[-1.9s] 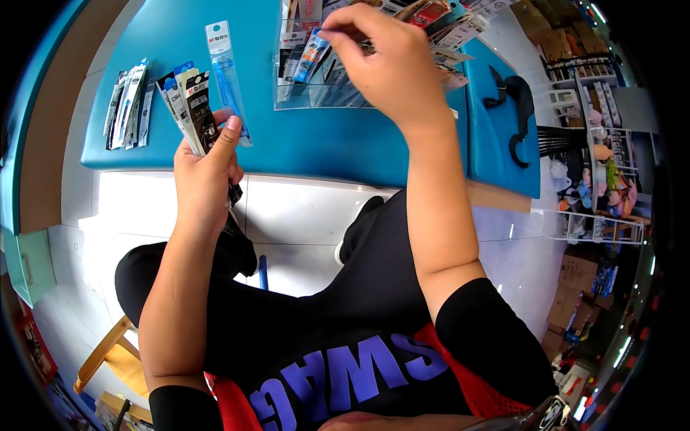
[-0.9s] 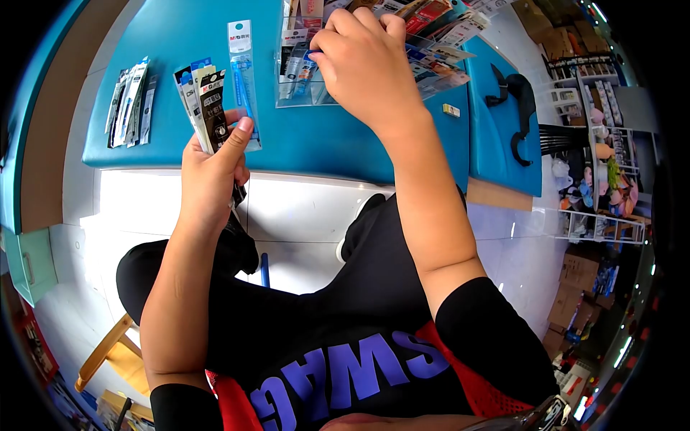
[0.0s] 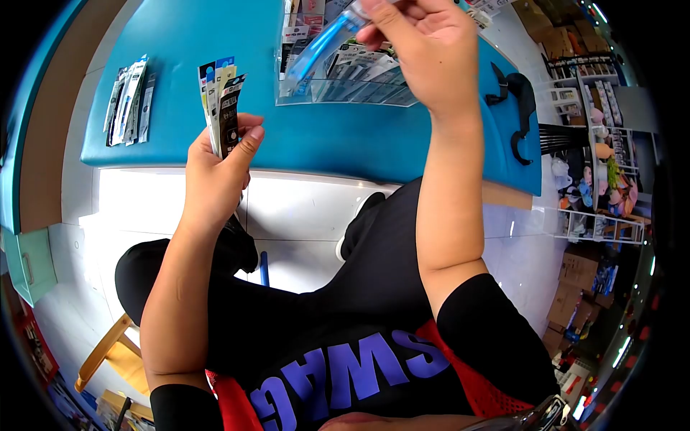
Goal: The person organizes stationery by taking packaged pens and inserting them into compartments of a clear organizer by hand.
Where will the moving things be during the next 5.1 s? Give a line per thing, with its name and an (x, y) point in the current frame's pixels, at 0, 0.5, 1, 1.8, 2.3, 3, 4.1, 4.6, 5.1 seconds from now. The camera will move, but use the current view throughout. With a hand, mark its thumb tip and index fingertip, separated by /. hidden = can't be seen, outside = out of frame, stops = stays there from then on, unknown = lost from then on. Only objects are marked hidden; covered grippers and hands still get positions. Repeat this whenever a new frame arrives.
bundle of assorted colorful refill packs: (220, 110) (231, 109) (233, 111) (241, 117) (242, 118) (221, 115) (245, 118) (248, 118) (245, 127)
clear pack with blue pen: (321, 47) (323, 65) (324, 55) (327, 67) hidden hidden hidden hidden hidden
black refill pack: (230, 119) (238, 113) (242, 115) (258, 128) (266, 129) (336, 43) hidden (314, 57) hidden
pale refill pack with blue tab: hidden hidden hidden (266, 64) (264, 65) (227, 61) (257, 64) (263, 65) (275, 117)
cream and pink refill pack: hidden hidden hidden hidden hidden (232, 116) (259, 121) (262, 122) (254, 113)
left hand: (262, 129)/(258, 125) (246, 122)/(254, 117) (248, 125)/(255, 122) (265, 119)/(277, 119) (274, 124)/(279, 127) (244, 111)/(254, 113) (263, 120)/(269, 116) (266, 120)/(274, 118) (260, 120)/(261, 124)
right hand: outside (327, 1)/outside (342, 0)/outside (331, 27)/(334, 17) (319, 29)/(330, 18) outside (304, 70)/(306, 61) (308, 57)/(313, 39) (299, 101)/(302, 93)

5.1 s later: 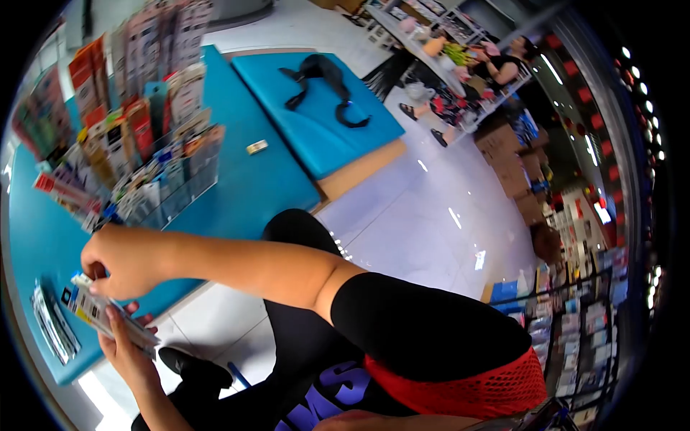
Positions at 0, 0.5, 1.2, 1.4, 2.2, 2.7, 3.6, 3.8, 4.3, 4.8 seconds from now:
bundle of assorted colorful refill packs: (105, 315) (95, 306) (98, 312) (98, 312) (95, 305) (97, 297) (114, 313) stops
pale refill pack with blue tab: (108, 302) (103, 274) (99, 245) (102, 243) hidden hidden hidden hidden hidden hidden
cream and pink refill pack: (103, 300) (97, 297) (110, 308) (111, 308) (94, 231) (105, 236) hidden hidden hidden hidden
white refill pack with blue top: hidden hidden (92, 306) (93, 306) (95, 303) (103, 306) (120, 311) (117, 313) (116, 302) (116, 304)
yellow and black refill pack: hidden hidden (83, 305) (84, 305) (87, 300) (92, 295) (97, 307) (91, 306) (90, 296) (90, 300)
right hand: (100, 293)/(102, 282) (89, 244)/(86, 236) (81, 220)/(75, 210) (87, 219)/(81, 205) (71, 172)/(69, 170) (101, 225)/(98, 216) (103, 307)/(92, 279) (102, 306)/(107, 287) (103, 296)/(103, 281) (103, 299)/(107, 285)

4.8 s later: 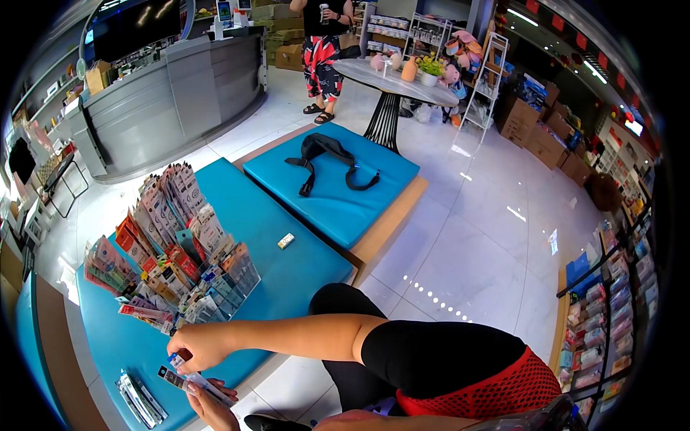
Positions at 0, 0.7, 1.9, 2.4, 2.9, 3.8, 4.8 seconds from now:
bundle of assorted colorful refill packs: (192, 386) (192, 385) (188, 385) (184, 390) (178, 387) (181, 376) hidden
white refill pack with blue top: (196, 379) (196, 379) (189, 376) (187, 376) (184, 377) (177, 333) hidden
yellow and black refill pack: (176, 379) (178, 378) (178, 384) (178, 387) (175, 384) (179, 375) (188, 364)
right hand: (185, 375)/(187, 367) (185, 376)/(187, 368) (182, 373)/(177, 361) (183, 381)/(184, 375) (176, 373)/(180, 369) (178, 328)/(173, 329) (174, 348)/(179, 347)

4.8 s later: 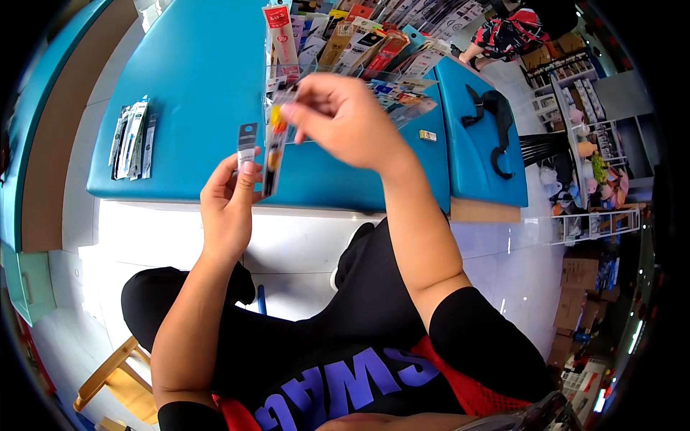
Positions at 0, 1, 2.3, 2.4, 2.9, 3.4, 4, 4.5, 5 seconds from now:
yellow and black refill pack: (276, 145) (288, 111) (289, 104) (289, 104) hidden hidden hidden hidden hidden
gray-topped refill pack: (247, 154) (250, 147) (276, 100) (273, 103) hidden hidden hidden hidden hidden
left hand: (250, 162)/(256, 153) (254, 153)/(248, 138) (275, 107)/(272, 95) (273, 107)/(270, 95) (276, 112)/(279, 90) (320, 144)/(320, 142) (394, 175)/(379, 171) (402, 185)/(399, 183) (396, 183)/(389, 183)
right hand: (285, 111)/(289, 116) (297, 105)/(296, 85) (301, 112)/(294, 104) (304, 113)/(301, 109) (295, 122)/(303, 102) (343, 153)/(347, 157) (400, 194)/(391, 178) (418, 200)/(411, 188) (415, 203)/(405, 190)

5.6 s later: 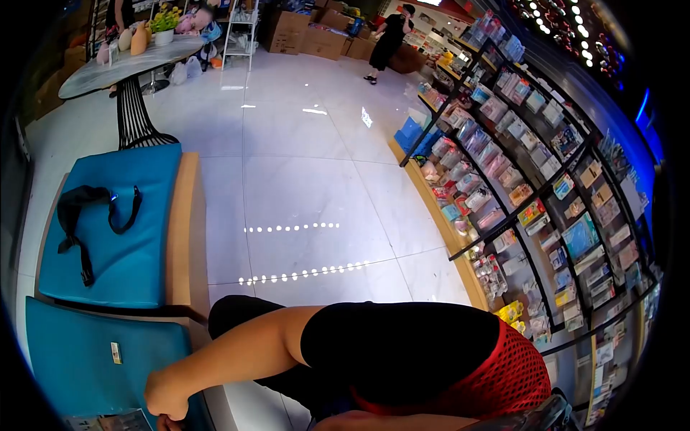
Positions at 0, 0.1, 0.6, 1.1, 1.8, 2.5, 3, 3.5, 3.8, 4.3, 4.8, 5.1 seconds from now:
left hand: (181, 428)/(171, 415) (175, 427)/(164, 415) outside outside unknown
right hand: (176, 413)/(173, 410) (175, 415)/(174, 410) outside outside outside outside outside outside outside unknown

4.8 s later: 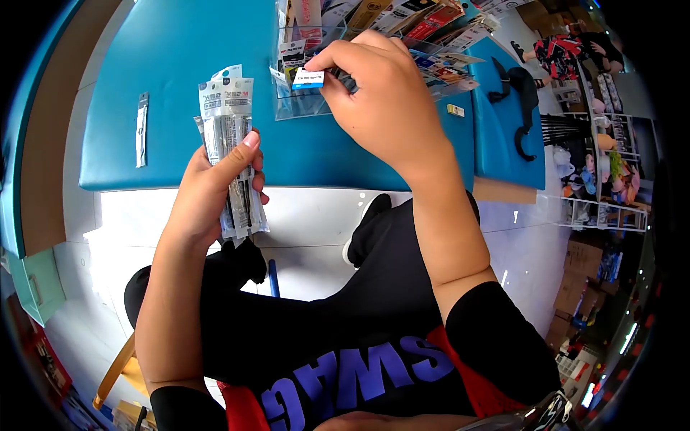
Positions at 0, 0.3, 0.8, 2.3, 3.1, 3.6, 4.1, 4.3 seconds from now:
stack of clear and white refill packs: (232, 153) (236, 158) (256, 169) (254, 166) (264, 165) (240, 155) (257, 159) (260, 161)
clear printed refill pack: hidden hidden hidden (249, 146) (279, 138) (352, 55) (331, 75) (324, 77)
left hand: (255, 133)/(257, 136) (263, 140)/(263, 140) (262, 158)/(275, 161) (287, 160)/(280, 152) (283, 148)/(282, 151) (246, 120)/(252, 125) (265, 132)/(269, 126) (261, 141)/(272, 125)
right hand: (326, 76)/(324, 71) (334, 91)/(334, 85) (268, 134)/(286, 122) (259, 138)/(292, 81) (307, 75)/(313, 58) (395, 6)/outside (321, 68)/(330, 47) (313, 82)/(328, 60)

